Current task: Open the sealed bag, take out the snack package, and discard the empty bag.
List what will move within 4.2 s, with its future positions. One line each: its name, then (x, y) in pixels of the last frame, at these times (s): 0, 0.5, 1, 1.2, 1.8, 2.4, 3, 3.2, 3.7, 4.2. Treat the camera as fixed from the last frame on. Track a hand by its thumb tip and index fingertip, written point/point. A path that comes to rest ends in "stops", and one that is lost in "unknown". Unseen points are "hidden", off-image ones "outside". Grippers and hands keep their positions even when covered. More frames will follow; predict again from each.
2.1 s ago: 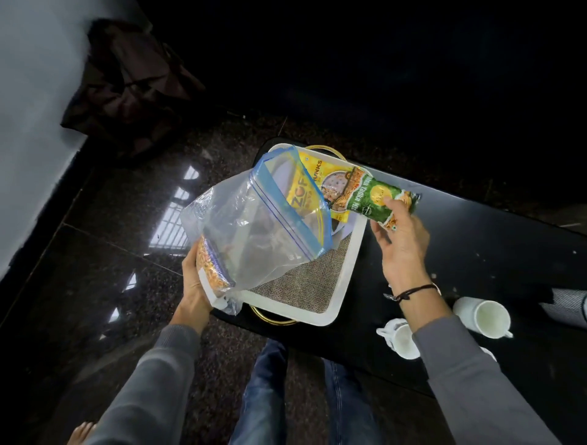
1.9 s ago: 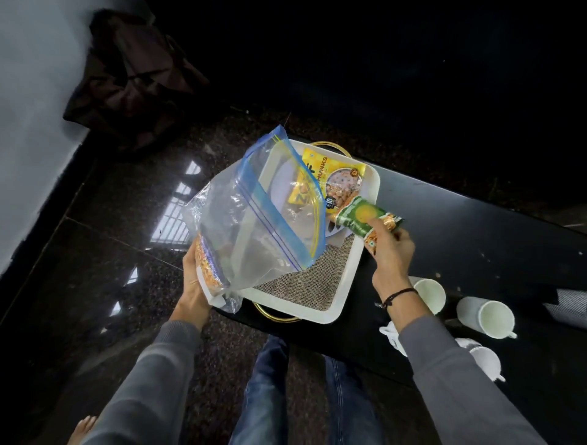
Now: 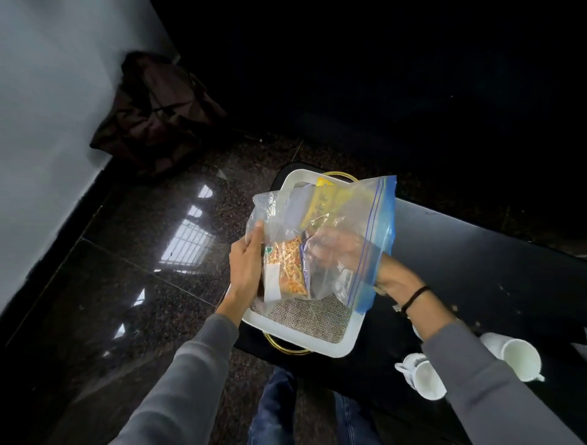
clear zip bag with blue seal: (321, 243) (335, 264) (312, 244) (294, 234) (269, 213) (303, 232) (346, 242) (349, 244) (380, 239) (463, 302)
maroon Mixture snack packet: (286, 268) (307, 262) (328, 255) (368, 236) (356, 284) (315, 306) stops
left hand: (261, 225)/(271, 252) (263, 220)/(273, 257) (246, 228)/(258, 247) (233, 230)/(244, 230) (205, 223)/(233, 222) (241, 226)/(267, 227) (290, 201)/(292, 205) (294, 192)/(293, 188) (407, 190)/(416, 203) (556, 358)/(576, 277)

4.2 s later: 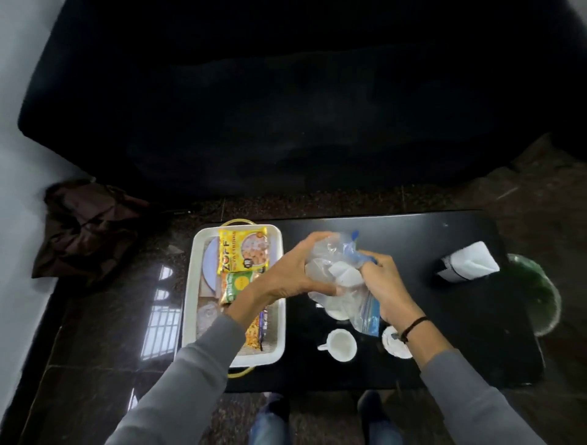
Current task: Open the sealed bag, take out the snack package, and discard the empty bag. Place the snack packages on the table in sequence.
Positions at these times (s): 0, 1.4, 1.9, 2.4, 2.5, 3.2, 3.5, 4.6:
clear zip bag with blue seal: (344, 278) (527, 298) (502, 296) (502, 296) (502, 296) hidden hidden hidden
yellow Zoff soya chunks packet: (243, 250) (243, 250) (243, 250) (243, 250) (243, 250) (243, 250) (243, 250) (247, 234)
left hand: (341, 292)/(340, 239) (561, 301)/(540, 287) (551, 308)/(542, 298) (524, 324)/(521, 315) (502, 326)/(500, 315) (263, 297)/(263, 291) (224, 275)/(221, 270) (241, 234)/(232, 215)
right hand: (349, 261)/(339, 262) (567, 297)/(568, 299) (553, 307)/(551, 304) (529, 320)/(528, 315) (508, 319)/(507, 315) (266, 281)/(262, 282) (248, 259)/(248, 260) (240, 250)/(248, 231)

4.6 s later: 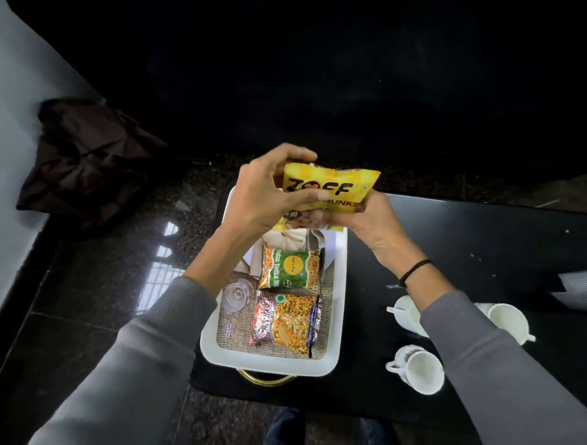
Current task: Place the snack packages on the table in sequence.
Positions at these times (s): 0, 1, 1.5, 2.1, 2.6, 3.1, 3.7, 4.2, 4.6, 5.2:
green snack packet: (292, 267) (292, 267) (292, 267) (292, 267) (292, 267) (288, 267) (292, 234) (331, 244) (389, 231) (476, 233)
yellow Zoff soya chunks packet: (326, 195) (418, 224) (405, 230) (392, 230) stops
left hand: (328, 193)/(314, 161) (419, 242)/(402, 226) (396, 234)/(390, 236) (373, 235)/(361, 222) (358, 241)/(350, 227) (272, 261)/(251, 262) (294, 238)/(279, 216) (322, 237)/(323, 247) (382, 246)/(369, 228) (475, 250)/(457, 226)
right hand: (313, 218)/(324, 193) (429, 231)/(425, 226) (420, 231)/(415, 232) (414, 225)/(421, 225) (377, 239)/(382, 238) (299, 252)/(316, 245) (291, 258)/(296, 230) (322, 250)/(320, 250) (393, 231)/(383, 229) (491, 229)/(472, 239)

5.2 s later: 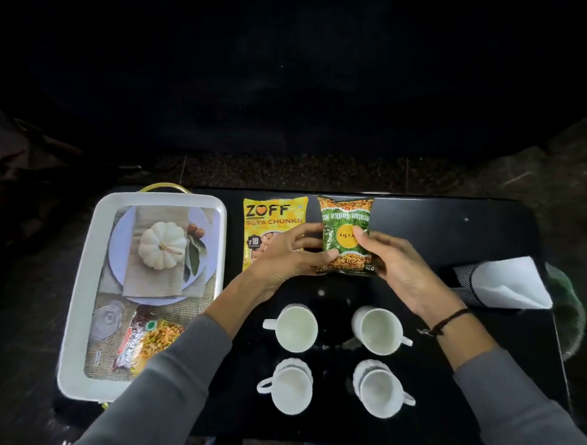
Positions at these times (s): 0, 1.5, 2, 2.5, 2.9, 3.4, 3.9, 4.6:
green snack packet: (347, 235) (342, 231) (339, 235) (328, 230) stops
maroon Mixture snack packet: (149, 342) (149, 342) (149, 342) (149, 342) (149, 342) (144, 353) (127, 303) (311, 270)
left hand: (337, 255)/(329, 227) (336, 236)/(320, 219) (324, 245)/(313, 225) (291, 255)/(287, 235) (237, 268)/(238, 248) (125, 337)/(111, 325) (101, 305)/(120, 293) (304, 273)/(291, 253)
right hand: (353, 231)/(344, 241) (345, 236)/(351, 230) (342, 237)/(351, 232) (329, 239)/(345, 234) (275, 246)/(290, 236) (125, 365)/(163, 328) (123, 324)/(150, 291) (316, 262)/(318, 265)

